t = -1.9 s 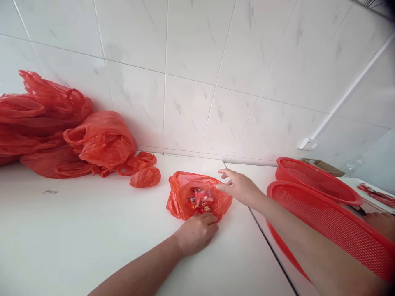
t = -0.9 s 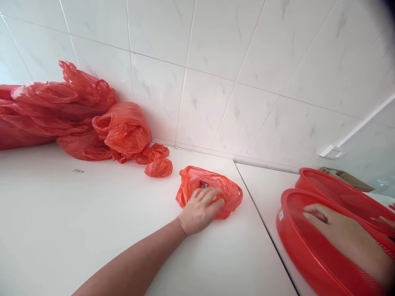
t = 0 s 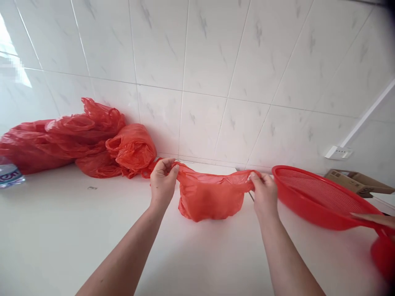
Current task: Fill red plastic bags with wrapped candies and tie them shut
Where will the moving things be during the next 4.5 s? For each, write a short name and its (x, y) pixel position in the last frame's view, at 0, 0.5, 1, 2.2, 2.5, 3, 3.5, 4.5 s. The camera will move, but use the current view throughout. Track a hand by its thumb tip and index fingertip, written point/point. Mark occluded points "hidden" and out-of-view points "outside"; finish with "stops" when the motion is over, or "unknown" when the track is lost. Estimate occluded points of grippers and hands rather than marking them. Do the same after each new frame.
red plastic bag: (212, 195) (218, 201) (227, 209) (221, 211) (218, 211) (220, 213) (107, 192) (59, 212)
red plastic bag: (164, 181) (164, 181) (164, 181) (164, 181) (164, 181) (164, 181) (164, 181) (204, 189)
red plastic bag: (150, 169) (150, 169) (150, 169) (150, 169) (150, 169) (150, 169) (150, 169) (189, 172)
left hand: (178, 166)/(175, 161) (202, 158)/(202, 149) (225, 191)/(228, 183) (209, 203)/(209, 209) (216, 238)/(214, 237) (206, 221)/(219, 201) (105, 191)/(115, 172) (194, 184)/(189, 179)
right hand: (253, 173)/(253, 177) (261, 162)/(248, 164) (229, 171)/(227, 188) (227, 183)/(222, 181) (228, 189)/(225, 187) (230, 191)/(229, 190) (228, 192)/(226, 191) (213, 195)/(210, 195)

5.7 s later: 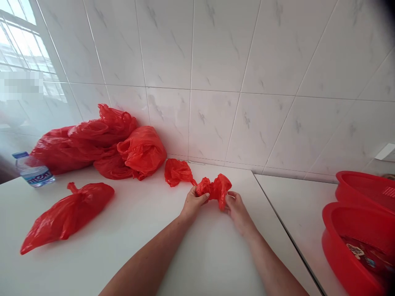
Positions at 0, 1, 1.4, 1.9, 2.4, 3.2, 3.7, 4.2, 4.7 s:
red plastic bag: (214, 189) (217, 192) (226, 187) (228, 185) (225, 197) (230, 202) (220, 195) (209, 196) (223, 213)
left hand: (209, 193)/(207, 190) (197, 185)/(195, 187) (207, 191)/(205, 193) (196, 187)/(192, 183) (186, 180)/(191, 182) (197, 185)/(202, 192) (195, 181)/(206, 184) (193, 172)/(190, 165) (208, 224)/(211, 214)
right hand: (225, 196)/(227, 193) (231, 193)/(235, 194) (221, 200)/(227, 191) (254, 192)/(256, 194) (246, 209)/(247, 211) (266, 194)/(266, 196) (224, 196)/(222, 193) (224, 216)/(224, 196) (235, 202)/(238, 207)

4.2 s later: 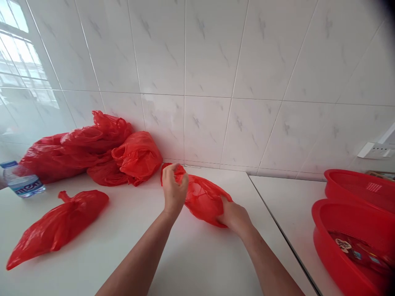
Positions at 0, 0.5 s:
red plastic bag: (205, 199) (218, 215)
left hand: (189, 176)/(185, 169) (205, 227)/(207, 217)
right hand: (220, 218)/(220, 199) (230, 204)/(234, 209)

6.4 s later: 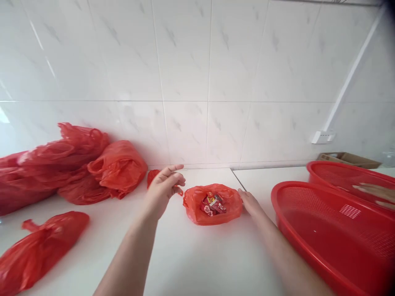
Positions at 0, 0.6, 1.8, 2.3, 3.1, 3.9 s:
red plastic bag: (213, 205) (209, 192) (216, 206) (217, 210) (223, 215) (221, 218)
left hand: (177, 174)/(178, 170) (175, 174)/(170, 169) (201, 191)/(203, 197) (205, 192)/(204, 198) (205, 200)/(205, 205) (202, 199)/(203, 204)
right hand: (236, 189)/(234, 193) (244, 170)/(244, 173) (215, 183)/(206, 193) (217, 192)/(213, 190) (222, 187)/(213, 192) (214, 201)/(209, 191)

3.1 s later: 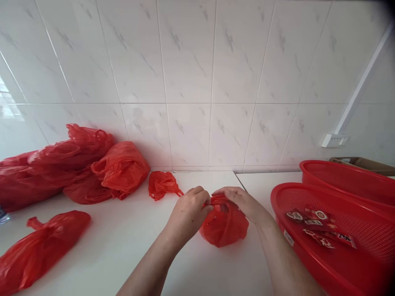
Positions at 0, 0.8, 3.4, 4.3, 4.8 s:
red plastic bag: (223, 222) (221, 226) (129, 238) (49, 251) (49, 251)
red plastic bag: (163, 184) (163, 184) (163, 184) (163, 184) (195, 198)
left hand: (205, 206)/(205, 210) (202, 204)/(203, 209) (118, 237)/(128, 231) (150, 207)/(144, 193) (183, 206)/(187, 201)
right hand: (223, 192)/(214, 197) (214, 207)/(210, 195) (215, 207)/(215, 211) (212, 211)/(211, 214) (200, 211)/(208, 191)

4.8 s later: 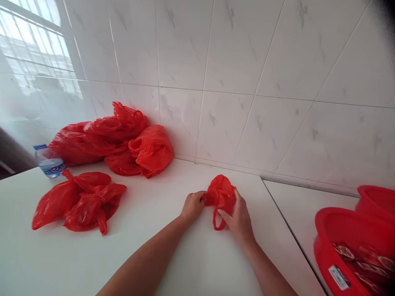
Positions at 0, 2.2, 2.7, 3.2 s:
red plastic bag: (220, 196) (237, 208) (231, 209) (226, 206)
left hand: (204, 200)/(209, 196) (208, 194)/(210, 194) (202, 185)/(207, 189) (230, 215)/(233, 225)
right hand: (223, 210)/(234, 192) (286, 199)/(285, 197) unknown

